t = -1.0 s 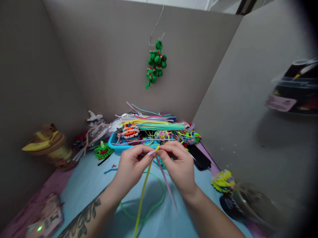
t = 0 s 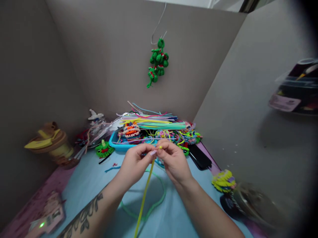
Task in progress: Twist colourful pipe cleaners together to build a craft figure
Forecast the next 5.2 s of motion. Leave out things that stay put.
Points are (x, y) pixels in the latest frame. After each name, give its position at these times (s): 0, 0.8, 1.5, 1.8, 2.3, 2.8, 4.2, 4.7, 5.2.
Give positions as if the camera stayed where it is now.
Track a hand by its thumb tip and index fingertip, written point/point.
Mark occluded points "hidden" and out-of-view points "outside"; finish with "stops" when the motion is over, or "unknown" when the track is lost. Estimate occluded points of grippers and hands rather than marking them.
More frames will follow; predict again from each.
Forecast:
twisted yellow, pink and lilac pipe cleaners: (155, 157) (159, 164) (156, 164) (152, 157) (152, 154) (154, 156) (155, 156) (160, 159) (157, 154)
left hand: (158, 153)/(158, 156) (163, 160)/(158, 165) (161, 155)/(158, 161) (156, 149)/(153, 156) (155, 148)/(151, 153) (157, 153)/(155, 158) (154, 156)/(158, 155) (160, 154)/(161, 156) (156, 153)/(158, 154)
right hand: (157, 150)/(158, 153) (162, 159)/(152, 151) (163, 155)/(160, 156) (162, 153)/(159, 153) (159, 148)/(158, 148) (159, 150)/(157, 152) (158, 151)/(156, 152) (161, 146)/(160, 151) (163, 151)/(159, 146)

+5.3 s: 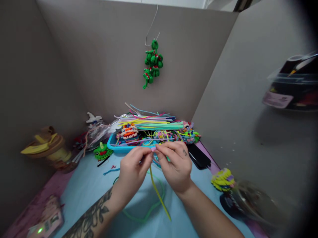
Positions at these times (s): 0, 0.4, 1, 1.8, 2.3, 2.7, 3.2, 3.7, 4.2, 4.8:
twisted yellow, pink and lilac pipe cleaners: (153, 154) (152, 155) (156, 155) (156, 163) (148, 148) (148, 150) (146, 152) (148, 154) (146, 152) (146, 148)
left hand: (151, 155)/(154, 155) (149, 157)/(155, 155) (155, 157)/(156, 156) (159, 159)/(155, 166) (149, 146)/(147, 146) (146, 149)/(153, 148) (144, 150)/(149, 150) (150, 158)/(149, 146) (146, 156)/(146, 146) (149, 152)/(149, 143)
right hand: (159, 151)/(154, 147) (154, 152)/(153, 150) (158, 149)/(157, 147) (158, 152)/(157, 157) (148, 158)/(147, 143) (159, 148)/(154, 150) (163, 152)/(158, 148) (157, 154)/(149, 153) (150, 157)/(145, 154) (152, 156)/(142, 149)

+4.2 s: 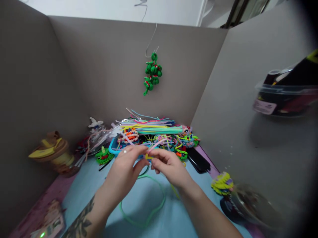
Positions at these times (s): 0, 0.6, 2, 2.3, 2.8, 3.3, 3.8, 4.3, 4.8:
twisted yellow, pink and lilac pipe cleaners: (148, 156) (148, 152) (109, 135) (108, 137) (105, 134) (104, 135) (103, 135) (109, 135) (122, 139)
light blue pipe cleaner: hidden hidden hidden hidden hidden hidden hidden (175, 117) (161, 146)
left hand: (147, 160)/(147, 150) (150, 155)/(150, 147) (110, 137)/(111, 132) (109, 137)/(110, 132) (107, 136)/(108, 131) (105, 136)/(106, 131) (104, 135)/(105, 131) (111, 137)/(109, 132) (123, 139)/(125, 133)
right hand: (151, 160)/(146, 158) (153, 160)/(143, 153) (150, 124)/(150, 124) (150, 124)/(151, 124) (150, 127)/(148, 124) (149, 124)/(149, 124) (150, 123)/(150, 123) (180, 120)/(178, 120) (167, 147)/(164, 150)

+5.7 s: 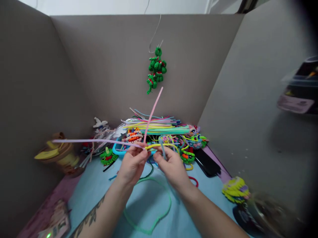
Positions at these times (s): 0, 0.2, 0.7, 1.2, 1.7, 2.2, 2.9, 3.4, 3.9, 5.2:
twisted yellow, pink and lilac pipe cleaners: (146, 147) (154, 151) (168, 147) (152, 152) (149, 151) (153, 158) (154, 162) (155, 166) (155, 159) (158, 163)
light blue pipe cleaner: (164, 156) (164, 170) (186, 149) (170, 151) (161, 148) (162, 160) (163, 168) stops
left hand: (148, 151)/(144, 146) (157, 155)/(154, 151) (156, 163)/(158, 155) (156, 155)/(153, 155) (151, 152)/(149, 159) (154, 159)/(153, 162) (156, 162)/(153, 167) (157, 163)/(150, 169) (156, 160)/(152, 164) (161, 162)/(157, 167)
right hand: (154, 153)/(151, 150) (156, 150)/(154, 148) (169, 147)/(167, 147) (165, 152)/(163, 151) (169, 154)/(162, 152) (169, 157)/(162, 158) (169, 157)/(162, 161) (166, 160)/(162, 165) (165, 158)/(163, 163) (162, 163)/(162, 166)

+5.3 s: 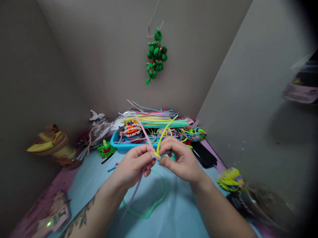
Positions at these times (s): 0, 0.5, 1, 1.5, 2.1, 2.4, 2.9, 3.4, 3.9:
light blue pipe cleaner: (159, 161) (159, 160) (160, 162) (161, 164) (154, 157) (155, 156) (154, 155) (154, 155) (157, 157)
left hand: (159, 154)/(155, 158) (157, 151)/(155, 158) (156, 151)/(155, 159) (160, 154)/(157, 159) (157, 150)/(153, 153) (154, 149)/(154, 151) (154, 152)/(155, 151) (161, 156)/(157, 150) (154, 151)/(154, 151)

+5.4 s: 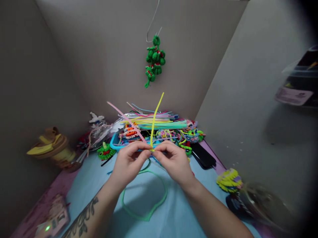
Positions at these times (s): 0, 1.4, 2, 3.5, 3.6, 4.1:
twisted yellow, pink and lilac pipe cleaners: (152, 149) (150, 158) (154, 152) (154, 151) (153, 151) (156, 152)
left hand: (150, 151)/(151, 150) (150, 153)/(148, 158) (148, 154)/(154, 152) (150, 150)/(151, 151) (151, 150)/(151, 154) (153, 151)/(152, 156)
right hand: (154, 152)/(154, 155) (154, 161)/(151, 165) (156, 154)/(159, 161) (158, 152)/(157, 156) (156, 154)/(155, 157) (158, 155)/(158, 159)

